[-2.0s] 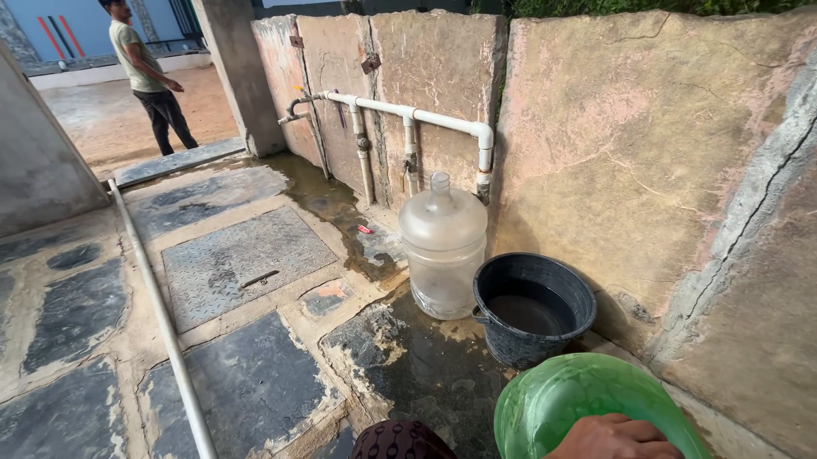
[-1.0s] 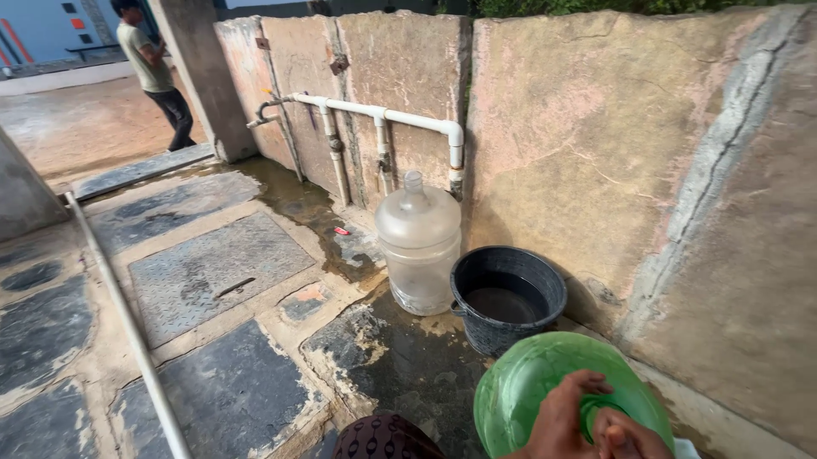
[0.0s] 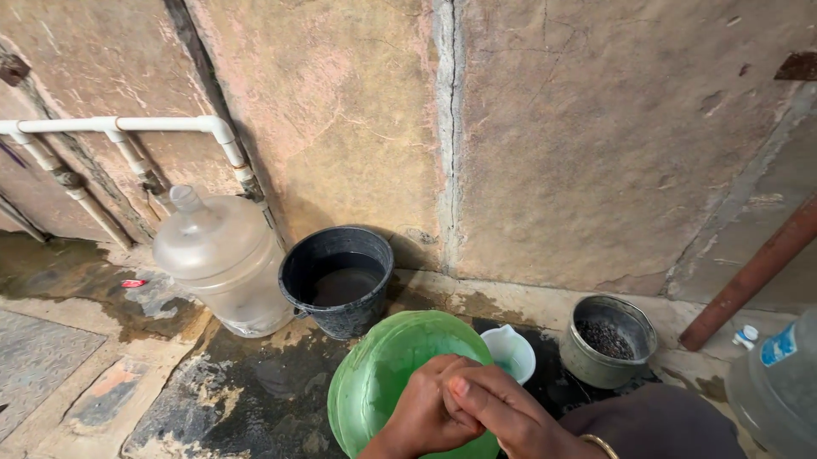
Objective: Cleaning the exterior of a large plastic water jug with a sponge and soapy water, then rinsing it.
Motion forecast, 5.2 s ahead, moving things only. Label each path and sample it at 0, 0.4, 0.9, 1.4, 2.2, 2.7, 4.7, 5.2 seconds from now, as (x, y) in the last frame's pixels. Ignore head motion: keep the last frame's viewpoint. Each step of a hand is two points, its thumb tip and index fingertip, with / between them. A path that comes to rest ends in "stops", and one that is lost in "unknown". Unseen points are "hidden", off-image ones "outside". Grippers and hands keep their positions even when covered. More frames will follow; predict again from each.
large green plastic water jug: (411, 389) (429, 392) (446, 400) (442, 396) (438, 394) (443, 384) (429, 375) (427, 386)
left hand: (481, 410)/(480, 382) (471, 438)/(480, 402) (477, 458)/(489, 416) (460, 417)/(462, 361) (462, 436)/(467, 398) (469, 423)/(480, 398) (482, 414)/(483, 375) unknown
right hand: (458, 371)/(470, 406) (487, 422)/(481, 436) (453, 433)/(474, 450) (456, 394)/(469, 412) (472, 391)/(472, 417) (468, 455)/(477, 454) unknown

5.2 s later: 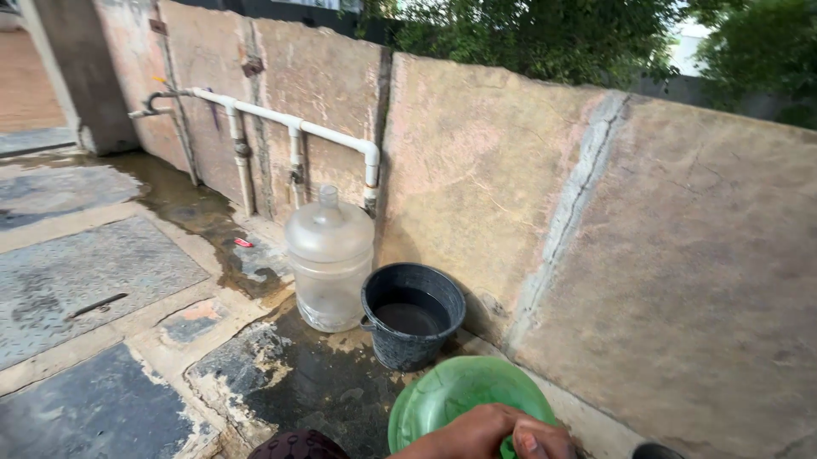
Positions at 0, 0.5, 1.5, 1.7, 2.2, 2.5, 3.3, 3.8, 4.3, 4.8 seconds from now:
large green plastic water jug: (476, 395) (471, 404) (480, 409) (478, 415) (476, 418) (466, 423) (491, 415) (497, 429) (486, 395) (472, 374)
blue and purple toothbrush: hidden (526, 425) (548, 446) (538, 446) (514, 445) (527, 449) (513, 435) outside outside outside
right hand: (527, 436)/(533, 451) (562, 413)/(561, 438) (541, 439)/(548, 418) (525, 449)/(527, 424) outside/(518, 452) outside/(521, 453) outside/(528, 457) (558, 452)/(550, 443) outside (673, 431)/(671, 417)

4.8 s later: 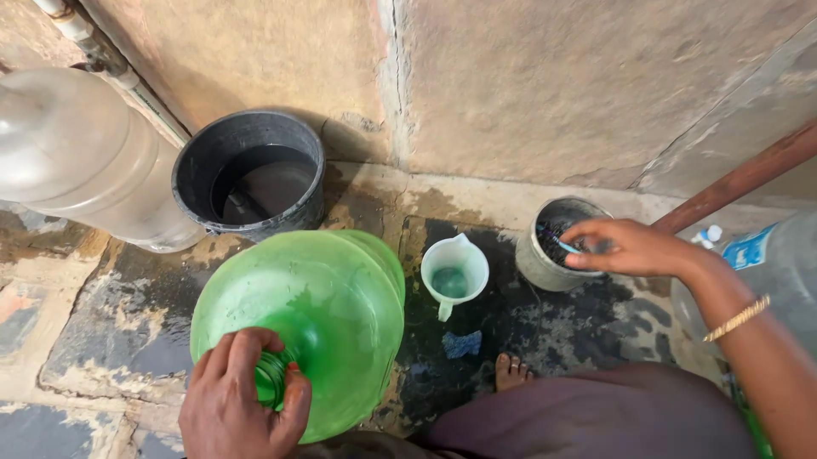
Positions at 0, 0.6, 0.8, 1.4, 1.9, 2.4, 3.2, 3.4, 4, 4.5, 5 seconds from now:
large green plastic water jug: (304, 331) (291, 295) (284, 298) (285, 329) (251, 333) (261, 327) (244, 302) (243, 324) (239, 346) (229, 382) (254, 319)
blue scrub sponge: (461, 344) (454, 333) (451, 332) (412, 246) (280, 350) (266, 271) (266, 271) (272, 273) (270, 223) (245, 282) (215, 352)
left hand: (292, 373)/(271, 351) (278, 330)/(258, 306) (276, 326)/(257, 305) (289, 315)/(251, 291) (238, 311)/(199, 301) (240, 317)/(205, 302) (244, 288)/(217, 267) (244, 301)/(215, 284) (225, 306)/(201, 287) (201, 314)/(183, 296) (175, 288)/(154, 278)
right hand: (563, 254)/(559, 232) (460, 354)/(449, 337) (462, 336)/(451, 326) (413, 250)/(406, 241) (279, 369)/(262, 348) (457, 211)/(453, 213) (375, 158)/(368, 168) (271, 238)/(274, 254) (284, 234)/(278, 204) (230, 256)/(221, 227) (236, 365)/(219, 321)

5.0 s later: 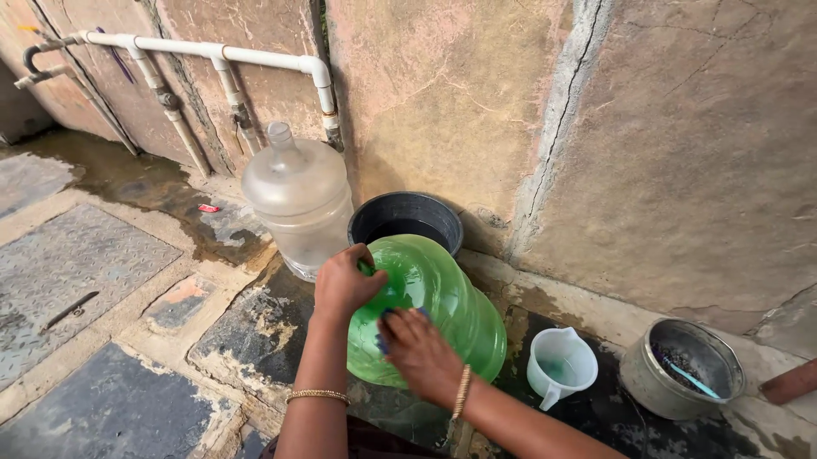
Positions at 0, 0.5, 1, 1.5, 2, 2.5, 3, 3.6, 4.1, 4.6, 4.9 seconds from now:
large green plastic water jug: (421, 312) (425, 318) (430, 337) (435, 350) (433, 340) (424, 330) (423, 328) (422, 335) (414, 333) (406, 343) (404, 347)
blue scrub sponge: (393, 326) (406, 304) (419, 281) (431, 259) (456, 260) (473, 284) (460, 269) (503, 336) (493, 346) (493, 333) (489, 325)
left hand: (382, 274)/(368, 265) (403, 273)/(389, 267) (422, 287)/(421, 263) (414, 280)/(422, 258) (396, 266)/(377, 263) (367, 274)/(352, 271) (363, 273)/(348, 270) (360, 274)/(345, 271) (348, 278)/(334, 277) (318, 294)/(312, 291) (316, 303)/(314, 298)
right hand: (393, 348)/(394, 310) (331, 353)/(330, 312) (388, 331)/(403, 272) (412, 318)/(422, 253) (466, 282)/(457, 267) (475, 313)/(475, 292) (465, 300)/(457, 274) (494, 328)/(491, 324) (481, 355)/(492, 331) (489, 348)/(487, 328) (484, 351)/(477, 321)

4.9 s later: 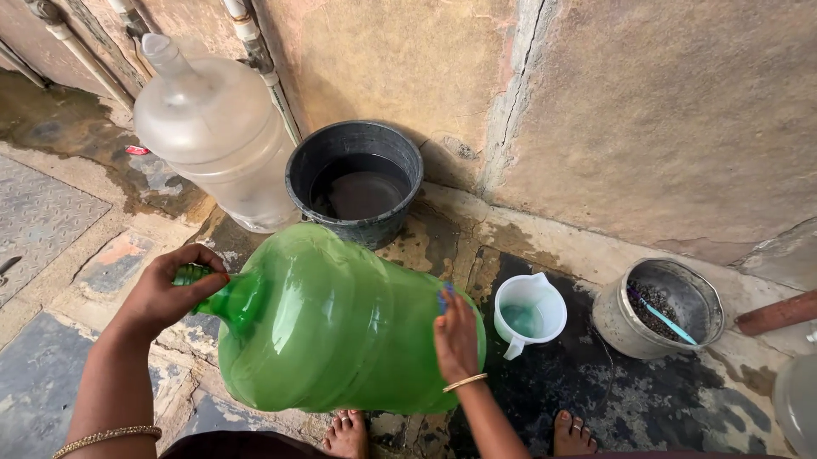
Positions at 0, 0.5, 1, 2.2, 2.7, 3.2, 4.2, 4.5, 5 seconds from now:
large green plastic water jug: (345, 325) (348, 328) (353, 318) (339, 327) (348, 322) (361, 316) (345, 321) (347, 318) (334, 320)
blue scrub sponge: (446, 300) (457, 308) hidden (452, 302) (465, 310) (454, 334) (354, 294) (353, 340) (316, 333)
left hand: (226, 284)/(224, 276) (228, 276)/(226, 272) (234, 272)/(209, 266) (233, 279)/(188, 268) (252, 281)/(238, 266) (252, 283)/(235, 275) (254, 279)/(235, 272) (246, 273)/(230, 268) (254, 271)/(233, 266)
right hand: (437, 332)/(437, 288) (445, 330)/(450, 296) (505, 320)/(475, 319) (440, 318)/(444, 301) (419, 313)/(428, 280) (416, 385)/(446, 325) (338, 355)/(359, 294) (337, 381)/(357, 322) (295, 386)/(300, 330)

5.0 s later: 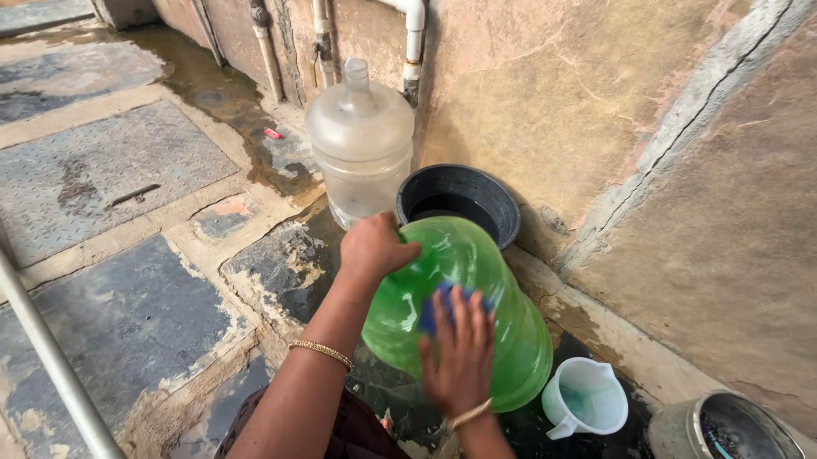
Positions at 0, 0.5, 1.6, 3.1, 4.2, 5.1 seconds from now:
large green plastic water jug: (453, 309) (469, 302) (438, 310) (435, 324) (452, 322) (448, 319)
blue scrub sponge: (449, 310) (386, 332) (444, 340) hidden (493, 317) (503, 322)
left hand: (407, 245)/(389, 236) (424, 250)/(409, 235) (368, 236)/(351, 226) (365, 241)/(350, 235) (394, 243)/(386, 237) (388, 235)/(360, 221)
right hand: (420, 346)/(437, 302) (371, 380)/(381, 341) (436, 390)/(472, 329) (551, 374)/(533, 375) (505, 344)/(507, 308) (509, 340)/(510, 321)

